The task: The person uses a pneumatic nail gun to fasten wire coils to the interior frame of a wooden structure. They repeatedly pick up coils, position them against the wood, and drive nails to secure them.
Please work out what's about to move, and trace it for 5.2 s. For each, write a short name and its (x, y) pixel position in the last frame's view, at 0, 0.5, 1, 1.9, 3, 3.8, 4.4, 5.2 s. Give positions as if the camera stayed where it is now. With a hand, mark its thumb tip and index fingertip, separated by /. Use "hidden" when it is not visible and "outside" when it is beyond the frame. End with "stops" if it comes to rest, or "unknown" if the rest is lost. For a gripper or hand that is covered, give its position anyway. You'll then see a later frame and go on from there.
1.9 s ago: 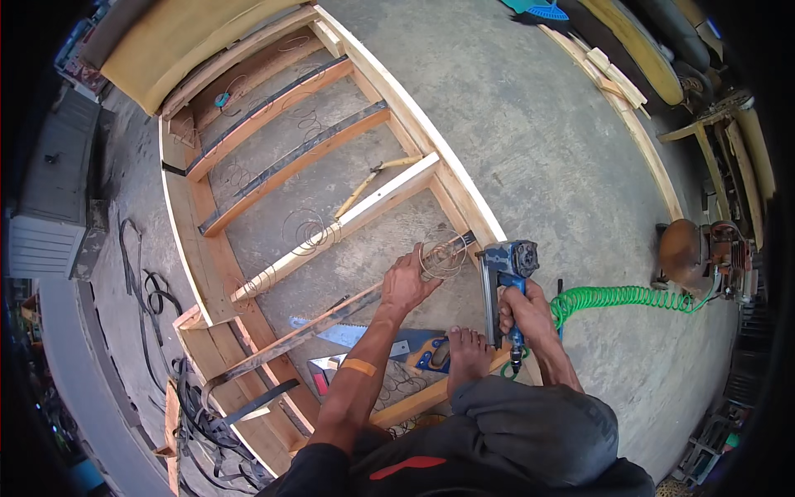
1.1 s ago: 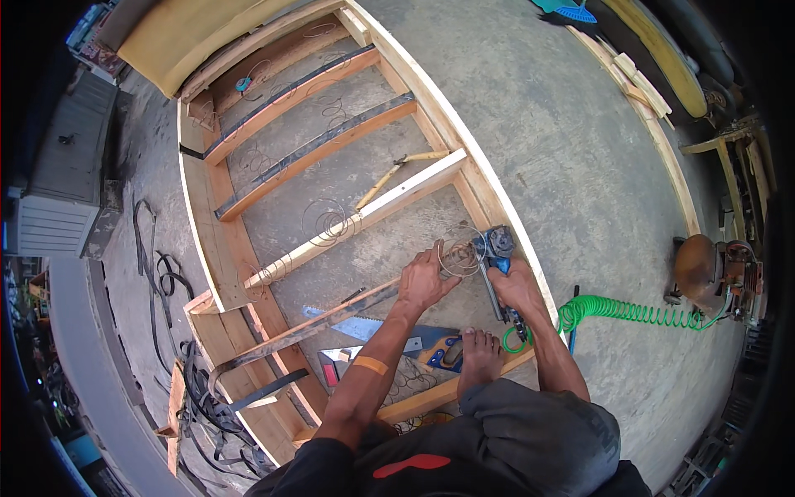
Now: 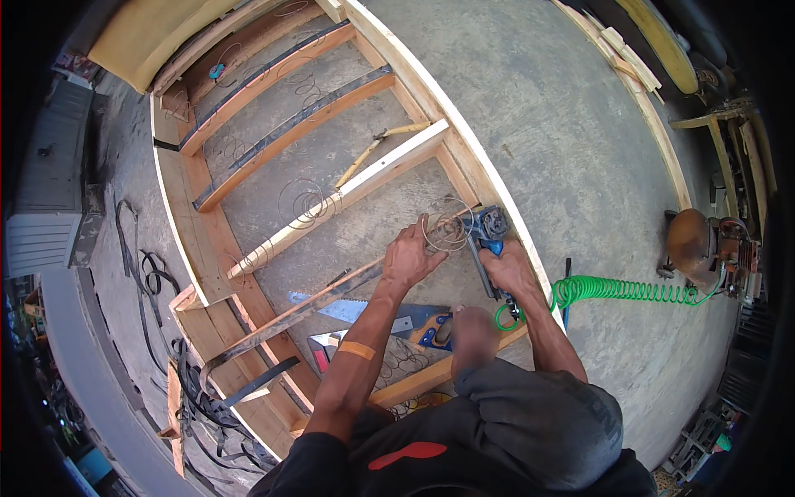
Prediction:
blue pneumatic nail gun: (488, 234) (489, 235) (493, 240) (474, 238) (465, 252) (462, 246) (446, 244) (475, 247)
wire coil spring: (445, 232) (444, 234) (441, 232) (419, 219) (423, 204) (431, 207) (426, 199) (440, 207)
left hand: (444, 255)/(423, 215) (443, 254)/(422, 215) (451, 243)/(426, 191) (401, 216)/(409, 215) (412, 208)/(408, 207) (414, 204)/(410, 204) (406, 204)/(407, 204) (417, 199)/(419, 199)
right hand: (483, 252)/(489, 258) (485, 255)/(490, 259) (486, 261)/(489, 272) (474, 260)/(480, 260) (464, 273)/(472, 273) (461, 268)/(469, 269) (447, 268)/(455, 266) (476, 275)/(478, 276)

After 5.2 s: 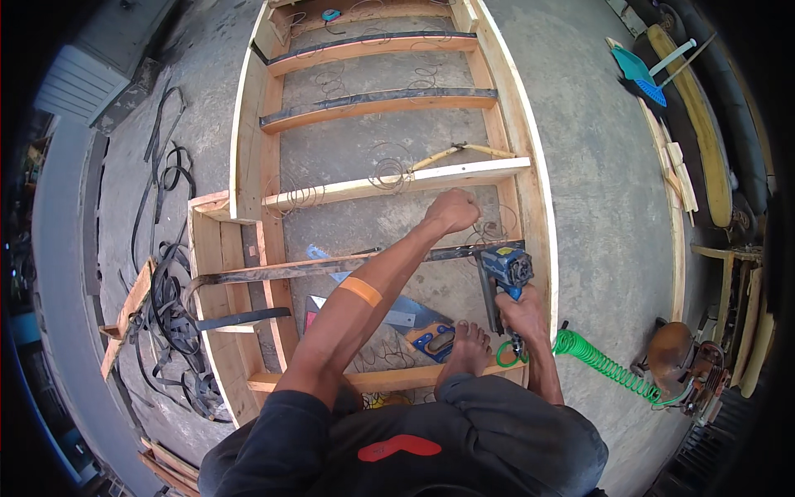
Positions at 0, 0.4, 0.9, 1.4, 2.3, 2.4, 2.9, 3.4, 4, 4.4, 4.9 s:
blue pneumatic nail gun: (507, 273) (556, 301) (553, 283) (545, 281) (538, 277) (541, 277) (560, 271) (562, 274) hidden hidden hidden
wire coil spring: (492, 227) (491, 245) stops
wire coil spring: (395, 355) (395, 355) (395, 355) (387, 356) (408, 240) (410, 233) (405, 239) (416, 244) (412, 248) stops
left hand: (475, 212)/(474, 213) (308, 287)/(313, 277) (283, 375)/(285, 369) (358, 355)/(355, 348) (403, 253)/(408, 233) (408, 255)/(415, 233) (415, 259)/(415, 238) stops
right hand: (500, 298)/(498, 299) (558, 321)/(561, 314) (546, 294)/(558, 291) (541, 289)/(552, 287) (536, 291)/(551, 291) (535, 293)/(548, 295) (558, 290)/(575, 275) (556, 285)/(558, 278) (534, 302)/(537, 291) stops

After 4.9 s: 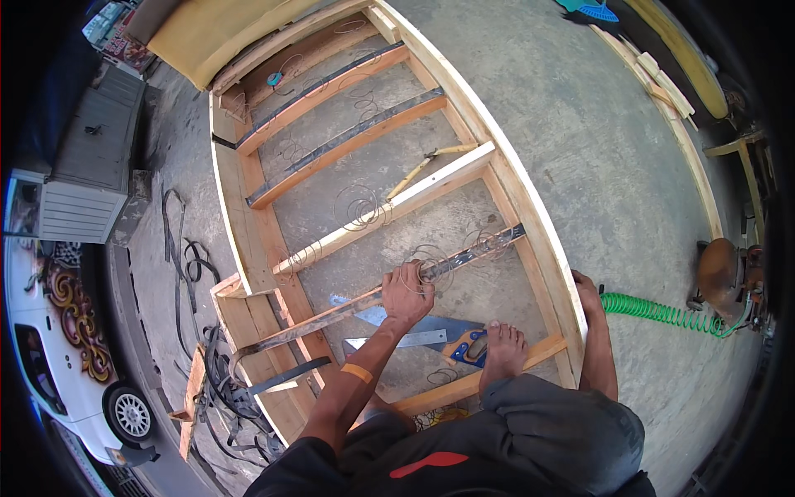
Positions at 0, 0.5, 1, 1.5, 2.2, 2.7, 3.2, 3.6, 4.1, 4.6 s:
wire coil spring: (426, 263) (426, 262) (410, 273) (410, 275) (411, 273) (412, 273) (411, 276) (411, 276) (408, 278) (403, 276)
left hand: (426, 283)/(419, 262) (425, 286)/(418, 265) (408, 294)/(401, 274) (407, 294)/(400, 276) (409, 292)/(402, 274) (411, 293)/(402, 273) (409, 293)/(402, 274) stops
right hand: (564, 281)/(562, 272) (564, 281)/(562, 269) (567, 278)/(563, 268) (566, 282)/(562, 271) (566, 281)/(563, 270) (569, 278)/(564, 268) (566, 281)/(562, 271) (569, 279)/(566, 269) (580, 274)/(579, 264) (418, 296)/(411, 259)

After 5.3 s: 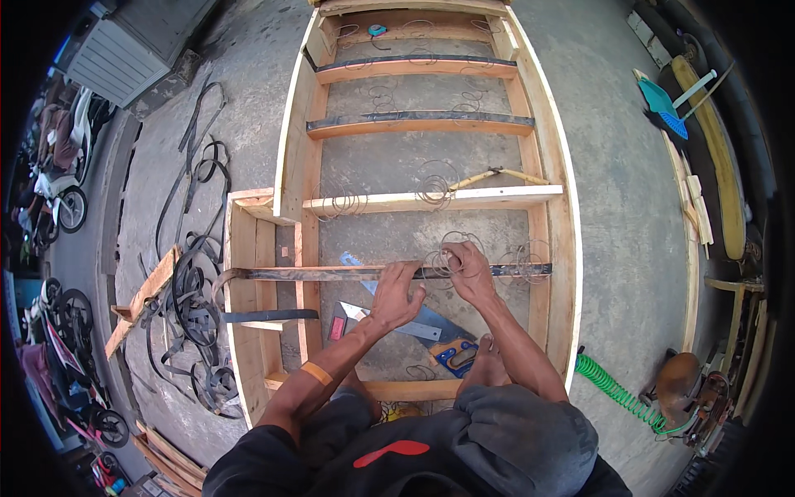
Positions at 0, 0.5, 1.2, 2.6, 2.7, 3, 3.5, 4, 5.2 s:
wire coil spring: (458, 253) (450, 257) (441, 306) (439, 273) (438, 273) (435, 275) (429, 273) (429, 274) (448, 268)
left hand: (420, 288)/(419, 265) (427, 289)/(429, 269) (414, 281)/(420, 266) (428, 290)/(434, 252) (429, 291)/(434, 253) (429, 295)/(430, 257) (430, 296)/(427, 255) (430, 293)/(427, 253) (441, 292)/(437, 253)
right hand: (452, 259)/(444, 248) (457, 266)/(452, 250) (450, 299)/(446, 304) (448, 270)/(449, 270) (451, 270)/(451, 269) (525, 353)/(520, 350) (565, 353)/(567, 350) (487, 356)/(495, 342) (500, 310)/(501, 322)

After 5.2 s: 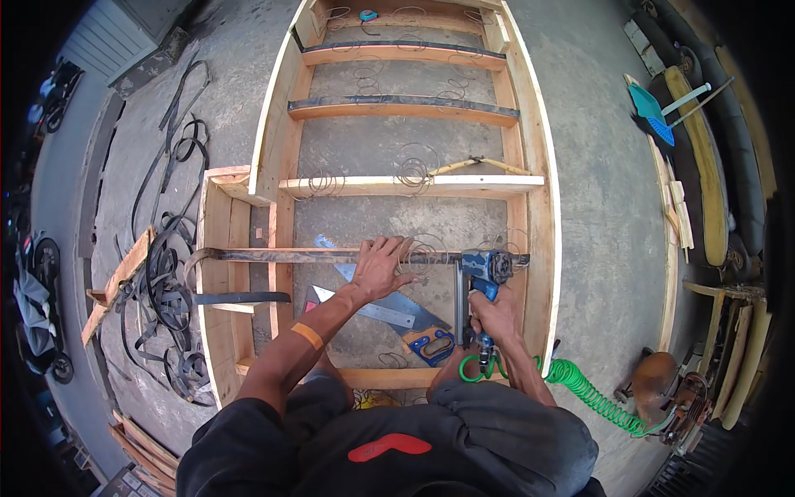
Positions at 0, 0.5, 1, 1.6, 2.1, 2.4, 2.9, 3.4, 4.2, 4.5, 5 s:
blue pneumatic nail gun: (482, 273) (465, 273) (465, 276) (457, 278) (459, 271) (460, 282) (453, 278) (458, 267) (450, 274) (449, 271) (418, 286)
wire coil spring: (422, 253) (423, 256) (422, 258) (420, 259) (418, 255) (423, 255) (411, 257) (405, 253) (405, 253) (404, 243) (404, 238)
left hand: (415, 278)/(411, 238) (416, 281)/(412, 241) (411, 281)/(408, 241) (410, 280)/(407, 240) (408, 282)/(401, 235) (434, 292)/(440, 238) (405, 265)/(405, 234) (396, 259)/(394, 230) (394, 252)/(389, 225) (395, 232)/(393, 213) (405, 210)/(404, 212)
right hand: (475, 298)/(476, 310) (457, 294)/(458, 299) (454, 295)/(456, 302) (448, 295)/(452, 300) (450, 292)/(449, 301) (449, 302)/(447, 312) (454, 300)/(460, 294) (460, 286)/(465, 282) (458, 291)/(462, 269) (452, 294)/(460, 290) (429, 307)/(430, 278)

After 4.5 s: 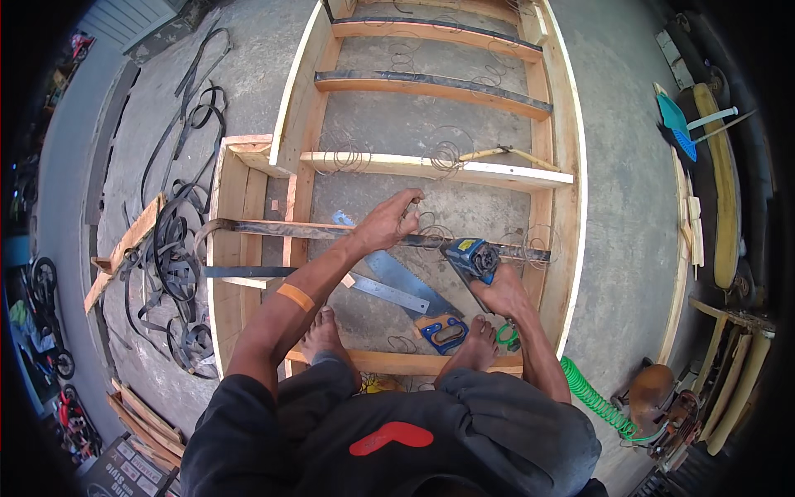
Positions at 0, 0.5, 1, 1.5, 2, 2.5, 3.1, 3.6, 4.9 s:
blue pneumatic nail gun: (472, 261) (438, 273) (437, 268) (483, 272) (484, 243) (446, 228) (429, 228) (427, 217) (467, 232)
wire coil spring: (430, 227) (429, 222) (438, 220) (442, 232) (429, 258) (428, 273) (429, 275) (429, 268) (433, 260)
left hand: (423, 216)/(421, 196) (434, 193)/(430, 195) (446, 195)/(439, 203) (464, 220)/(464, 204) (434, 314)/(441, 299) (413, 320)/(422, 311) (412, 319)/(420, 310) (418, 317)/(426, 306) (419, 291)/(438, 264)
right hand: (473, 285)/(481, 280) (448, 295)/(452, 266) (446, 288)/(452, 266) (486, 300)/(482, 290) (489, 271)/(491, 270) (457, 248)/(467, 247) (454, 243)/(463, 239) (443, 240)/(460, 238) (470, 261)/(478, 252)

